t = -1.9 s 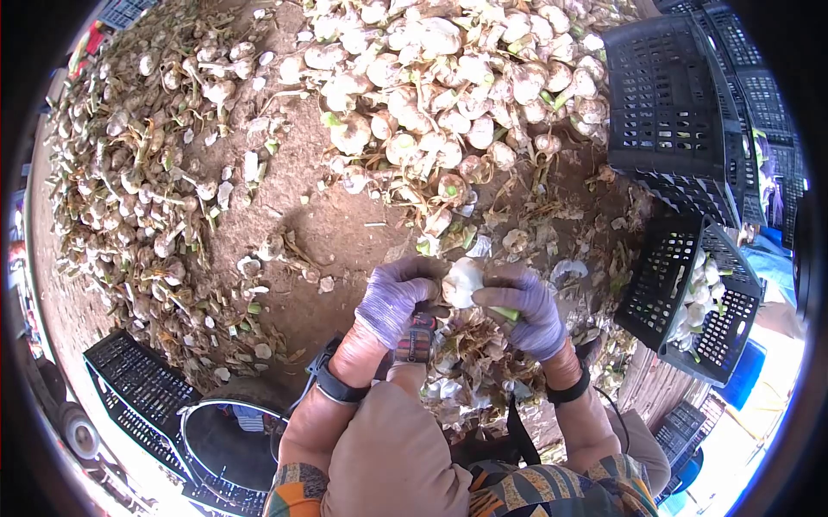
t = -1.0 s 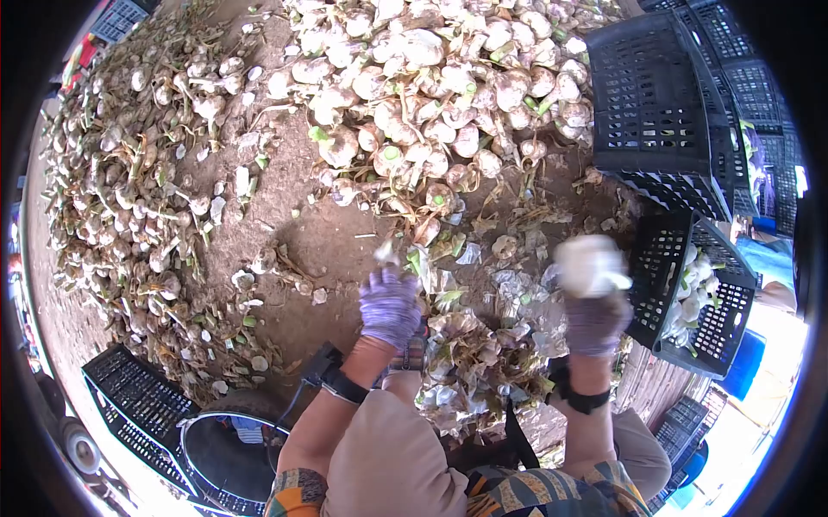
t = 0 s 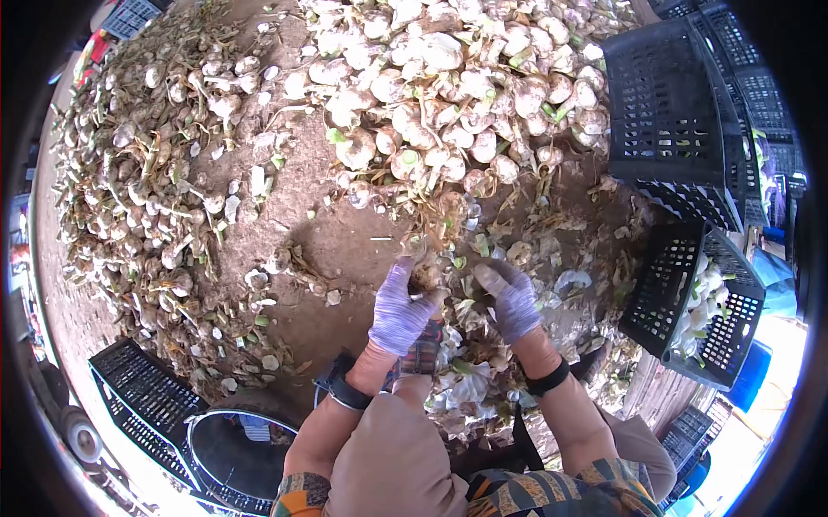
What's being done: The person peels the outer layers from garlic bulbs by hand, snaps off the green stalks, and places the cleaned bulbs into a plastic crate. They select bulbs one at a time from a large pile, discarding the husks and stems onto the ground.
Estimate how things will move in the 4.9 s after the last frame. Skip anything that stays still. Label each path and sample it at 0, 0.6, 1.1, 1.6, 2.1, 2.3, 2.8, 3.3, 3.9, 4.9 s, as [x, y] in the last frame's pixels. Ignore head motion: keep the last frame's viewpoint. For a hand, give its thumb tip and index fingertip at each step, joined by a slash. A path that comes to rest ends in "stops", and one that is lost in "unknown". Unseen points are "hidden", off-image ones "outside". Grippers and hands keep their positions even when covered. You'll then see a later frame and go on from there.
garlic bulb with pale stalk: [426, 275] [447, 273] [444, 287] [442, 294] [441, 291] [432, 287] [420, 327] [439, 299] [484, 297] hidden
left hand: [442, 294]/[426, 256] [442, 311]/[456, 273] [435, 292]/[436, 260] [421, 269]/[440, 272] [420, 276]/[441, 269] [444, 299]/[433, 261] [411, 323]/[427, 300] [436, 296]/[451, 289] [450, 301]/[449, 260] [479, 302]/[476, 250]
right hand: [474, 276]/[469, 261] [459, 267]/[454, 267] [462, 283]/[458, 257] [455, 299]/[453, 279] [461, 298]/[452, 276] [452, 299]/[448, 267] [470, 301]/[465, 291] [522, 289]/[528, 269] [495, 289]/[502, 283] [492, 288]/[483, 272]

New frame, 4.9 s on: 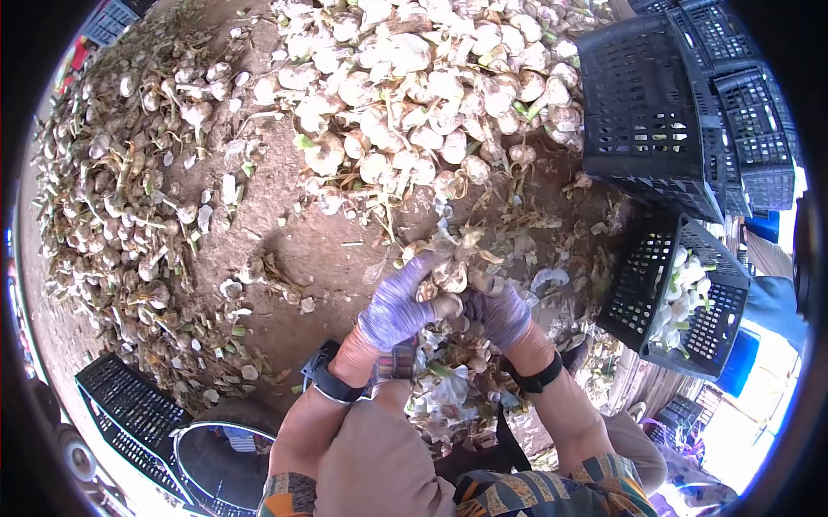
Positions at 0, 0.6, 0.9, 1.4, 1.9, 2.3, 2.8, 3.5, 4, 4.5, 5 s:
small garlic bulb with stalk: [449, 275] [430, 277] [427, 287] [422, 300] [442, 294] [553, 231] hidden hidden hidden hidden hidden
garlic bulb with green stalk: [415, 256] [415, 256] [415, 256] [415, 256] [415, 256] [415, 256] [411, 263] [415, 278] [399, 277] [401, 291] [404, 287]
left hand: [451, 306]/[445, 253] [434, 311]/[431, 277] [417, 302]/[434, 269] [407, 282]/[429, 283] [403, 277]/[390, 257] [365, 322]/[366, 301] [364, 299]/[359, 269] [419, 309]/[425, 278] [401, 298]/[401, 257] [396, 300]/[406, 269] [422, 311]/[405, 265]
right hand: [464, 291]/[455, 275] [449, 284]/[450, 253] [449, 299]/[453, 254] [446, 286]/[434, 261] [466, 273]/[458, 274] [579, 246]/[573, 235] [424, 265]/[425, 248] [439, 269]/[439, 252] [436, 291]/[430, 268] [427, 297]/[421, 274] [426, 301]/[422, 272]

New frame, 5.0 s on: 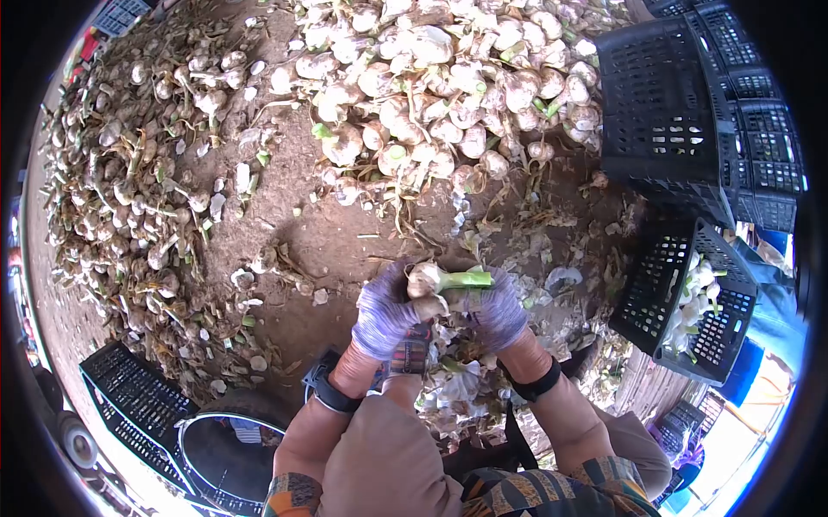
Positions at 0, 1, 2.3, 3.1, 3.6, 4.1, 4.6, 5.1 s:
garlic bulb with green stalk: [424, 280] [447, 286] [652, 223] hidden hidden hidden hidden hidden
garlic bulb with thin green stalk: hidden hidden hidden [448, 252] [436, 258] [429, 260] [427, 278] [442, 258]
left hand: [440, 306]/[424, 259] [448, 294]/[450, 276] [420, 308]/[416, 297] [462, 277]/[442, 229] [448, 294]/[447, 262] [419, 258]/[437, 238] [405, 265]/[441, 255] [448, 270]/[443, 246]
right hand: [445, 296]/[441, 265] [478, 281]/[474, 255] [671, 232]/[651, 208] [466, 261]/[468, 261] [463, 252]/[463, 236] [458, 272]/[456, 229] [451, 301]/[438, 256] [510, 249]/[499, 241]

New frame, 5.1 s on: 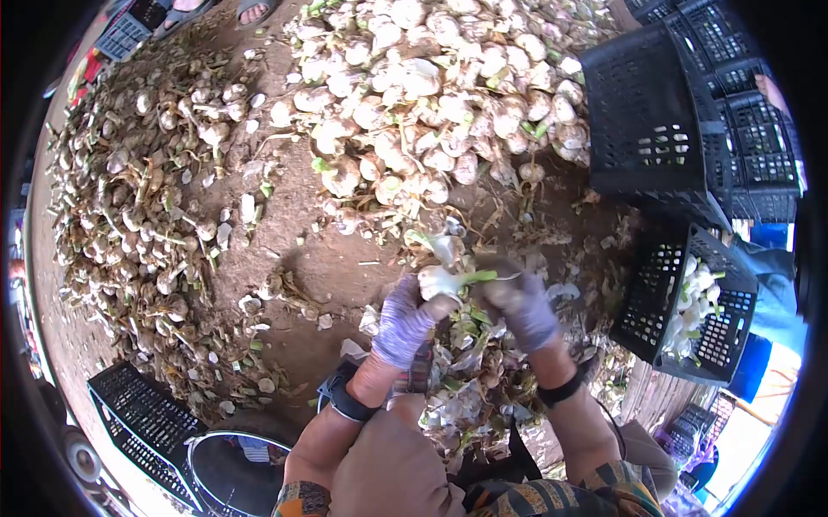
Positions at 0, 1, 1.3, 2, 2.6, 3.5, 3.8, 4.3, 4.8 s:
garlic bulb with thin green stalk: [436, 283] [714, 156] hidden hidden hidden hidden hidden hidden hidden
large garlic bulb with green stalk: hidden hidden [515, 109] [444, 288] [429, 290] [440, 292] [473, 305] [502, 279] [499, 288]
left hand: [440, 294]/[437, 272] [453, 353]/[453, 328] [453, 347]/[460, 328] [455, 307]/[446, 266] [409, 294]/[433, 262] [413, 285]/[443, 271] [422, 290]/[411, 271] [440, 328]/[436, 298] [482, 300]/[484, 274]
right hand: [499, 272]/[490, 264] [685, 214]/[666, 165] [499, 138]/[499, 102] [472, 263]/[468, 260] [470, 288]/[467, 261] [498, 286]/[496, 261] [500, 281]/[497, 279] [541, 274]/[535, 267] [511, 313]/[521, 291]

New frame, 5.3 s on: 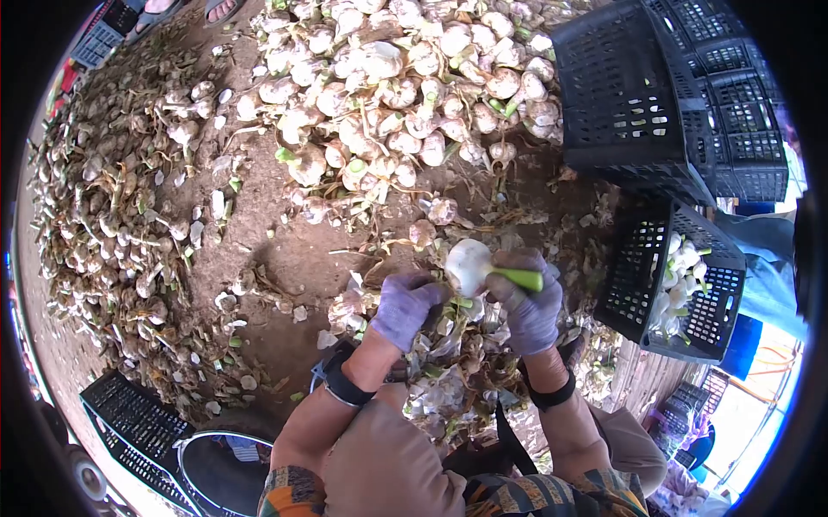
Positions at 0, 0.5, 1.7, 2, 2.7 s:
large garlic bulb with green stalk: [468, 266] [458, 285] [450, 299] [478, 271] [484, 265]
left hand: [450, 286]/[446, 291] [462, 315]/[450, 252] [411, 269]/[406, 247] [393, 300]/[392, 265] [412, 307]/[408, 301]
right hand: [486, 284]/[495, 263] [493, 263]/[480, 263] [473, 290]/[473, 275] [504, 265]/[502, 266] [514, 260]/[509, 257]

